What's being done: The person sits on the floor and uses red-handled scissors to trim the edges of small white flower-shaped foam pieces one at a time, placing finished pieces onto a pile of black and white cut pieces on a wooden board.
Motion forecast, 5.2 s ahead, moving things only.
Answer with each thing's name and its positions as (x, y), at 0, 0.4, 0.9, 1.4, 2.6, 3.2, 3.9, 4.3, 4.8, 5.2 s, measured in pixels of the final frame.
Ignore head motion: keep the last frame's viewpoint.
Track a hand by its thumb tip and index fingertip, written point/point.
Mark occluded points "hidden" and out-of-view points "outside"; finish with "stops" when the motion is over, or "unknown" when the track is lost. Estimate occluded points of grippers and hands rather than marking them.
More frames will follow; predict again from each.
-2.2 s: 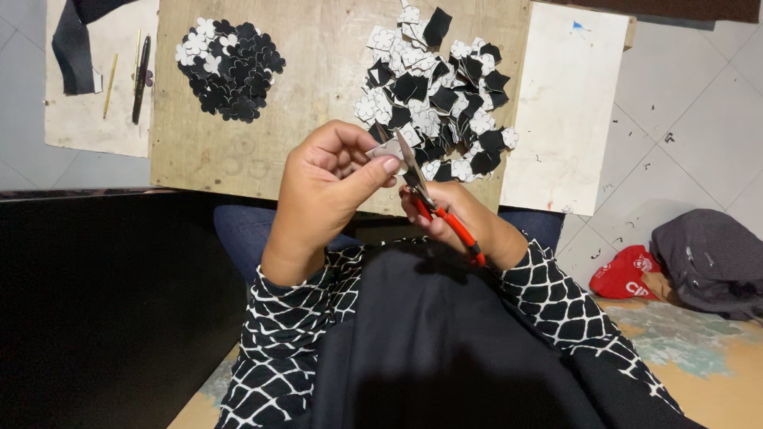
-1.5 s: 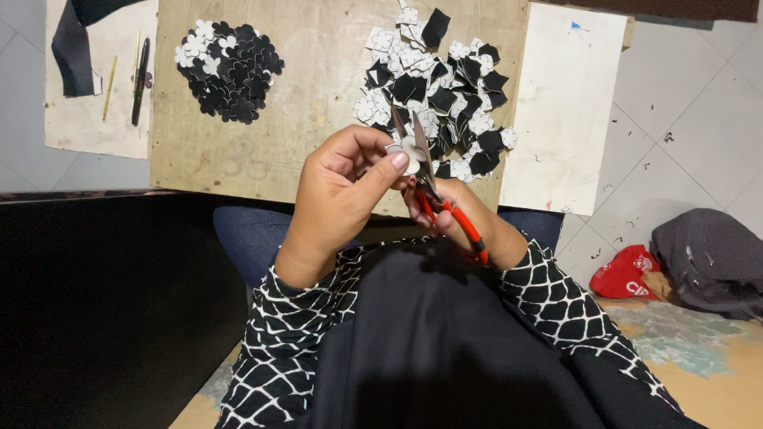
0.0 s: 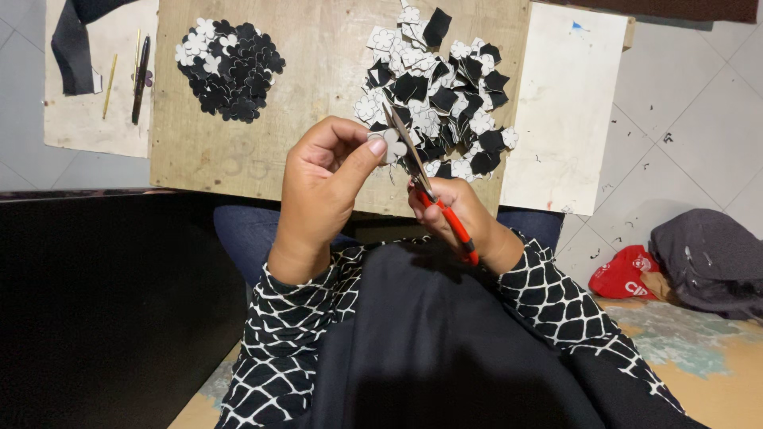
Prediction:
small white flower-shaped foam piece: (387, 145) (367, 141) (365, 134) (381, 131) (392, 132) (392, 133) (376, 133) (373, 133) (395, 140) (397, 148)
left hand: (377, 145)/(375, 143) (368, 142)/(363, 129) (368, 142)/(370, 124) (376, 144)/(370, 125) (387, 144)/(376, 134) (387, 144)/(376, 136) (367, 142)/(354, 124) (367, 143)/(346, 116) (385, 152)/(374, 134) (397, 153)/(394, 148)
right hand: (430, 210)/(423, 217) (428, 203)/(422, 213) (422, 212)/(391, 188) (417, 215)/(390, 187) (429, 212)/(398, 192) (433, 218)/(397, 199) (424, 216)/(418, 218) (422, 218)/(416, 217) (431, 219)/(393, 196) (440, 214)/(397, 191)

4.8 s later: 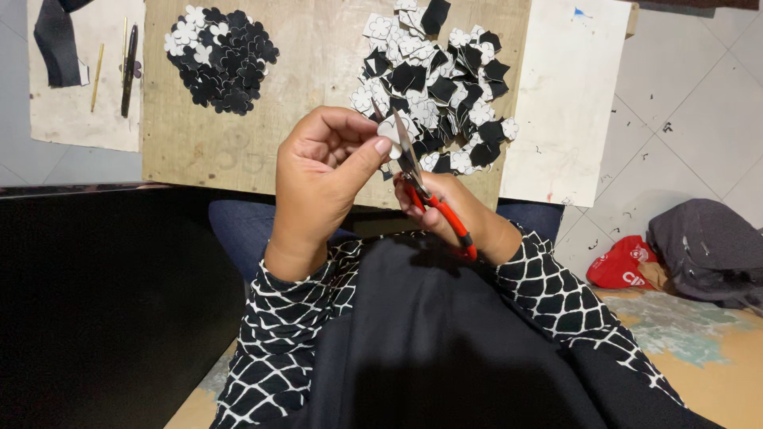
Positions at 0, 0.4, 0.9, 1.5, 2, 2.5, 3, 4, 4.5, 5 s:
small white flower-shaped foam piece: (393, 132) (396, 141) (398, 142) (392, 146) (404, 136) (405, 133) (387, 134) (385, 136) (371, 135) (367, 132)
left hand: (383, 145)/(372, 127) (396, 146)/(393, 141) (395, 144)/(390, 136) (391, 150)/(383, 144) (398, 139)/(390, 134) (397, 134)/(391, 131) (382, 132)/(378, 129) (383, 132)/(376, 133) (372, 130)/(367, 129) (365, 126)/(361, 123)
right hand: (432, 215)/(391, 190) (441, 209)/(396, 185) (438, 212)/(392, 185) (433, 214)/(395, 193) (432, 203)/(401, 188) (430, 201)/(409, 199) (425, 203)/(403, 192) (425, 202)/(414, 204) (423, 205)/(423, 210) (420, 204)/(422, 212)

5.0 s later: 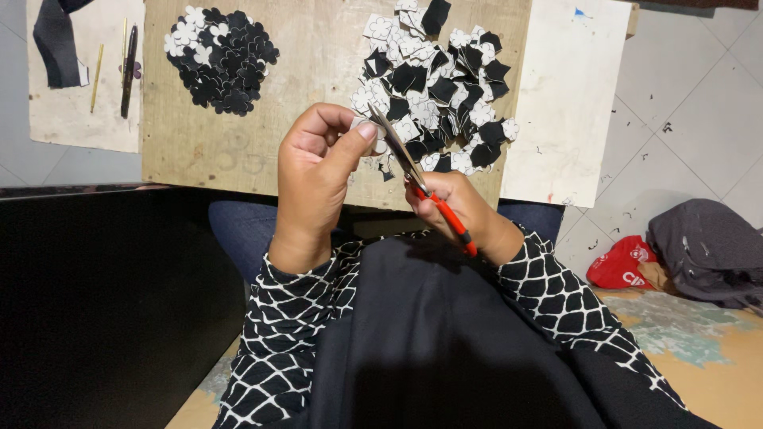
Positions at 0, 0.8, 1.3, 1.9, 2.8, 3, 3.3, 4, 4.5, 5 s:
red-handled scissors: (420, 182) (432, 173) (441, 177) (446, 176) (442, 180) stops
small white flower-shaped foam piece: (368, 133) (374, 117) (413, 124) (422, 124) (420, 125) (417, 127) (416, 127) (415, 130) (413, 129) (401, 129)
left hand: (367, 127)/(362, 124) (375, 125)/(373, 110) (410, 133)/(401, 120) (419, 132)/(408, 126) (413, 134)/(404, 128) (411, 134)/(401, 128) (408, 135)/(399, 129) (411, 142)/(399, 136) (412, 141)/(400, 135) (399, 138)/(391, 129)
right hand: (422, 205)/(424, 213) (432, 203)/(404, 187) (451, 207)/(414, 181) (454, 209)/(426, 193) (452, 219)/(407, 176) (448, 219)/(406, 177) (453, 223)/(405, 182) (444, 226)/(417, 190) (448, 219)/(421, 195) (450, 222)/(433, 209)

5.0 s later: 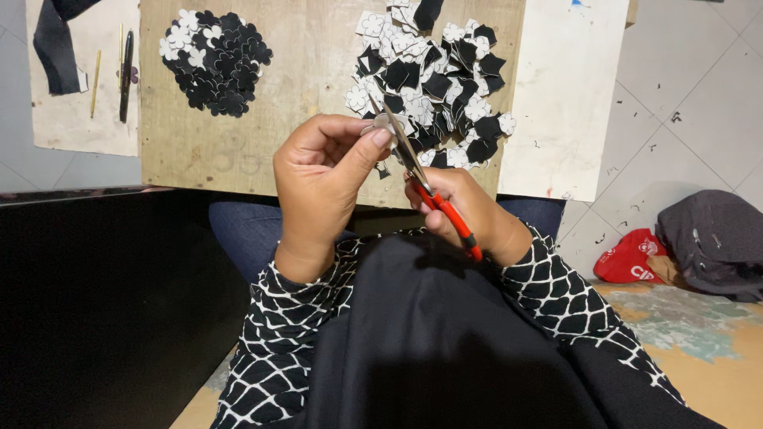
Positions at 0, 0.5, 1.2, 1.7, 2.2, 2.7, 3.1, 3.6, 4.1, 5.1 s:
small white flower-shaped foam piece: (380, 127) (381, 133) (400, 140) (403, 138) (399, 132) (387, 128) (390, 131) (380, 131) stops
left hand: (379, 137)/(371, 128) (376, 138)/(365, 132) (396, 151)/(391, 146) (403, 151)/(393, 152) (397, 143)/(387, 146) (379, 135)/(374, 136) (381, 137)/(377, 138) (369, 133)/(365, 133) (364, 133)/(357, 127) (374, 135)/(363, 132)
right hand: (431, 220)/(421, 206) (432, 224)/(406, 200) (445, 218)/(407, 195) (436, 213)/(413, 198) (437, 211)/(414, 197) (432, 212)/(407, 193) (432, 211)/(404, 189) (424, 207)/(423, 209) (418, 206)/(402, 197) (420, 203)/(409, 199)

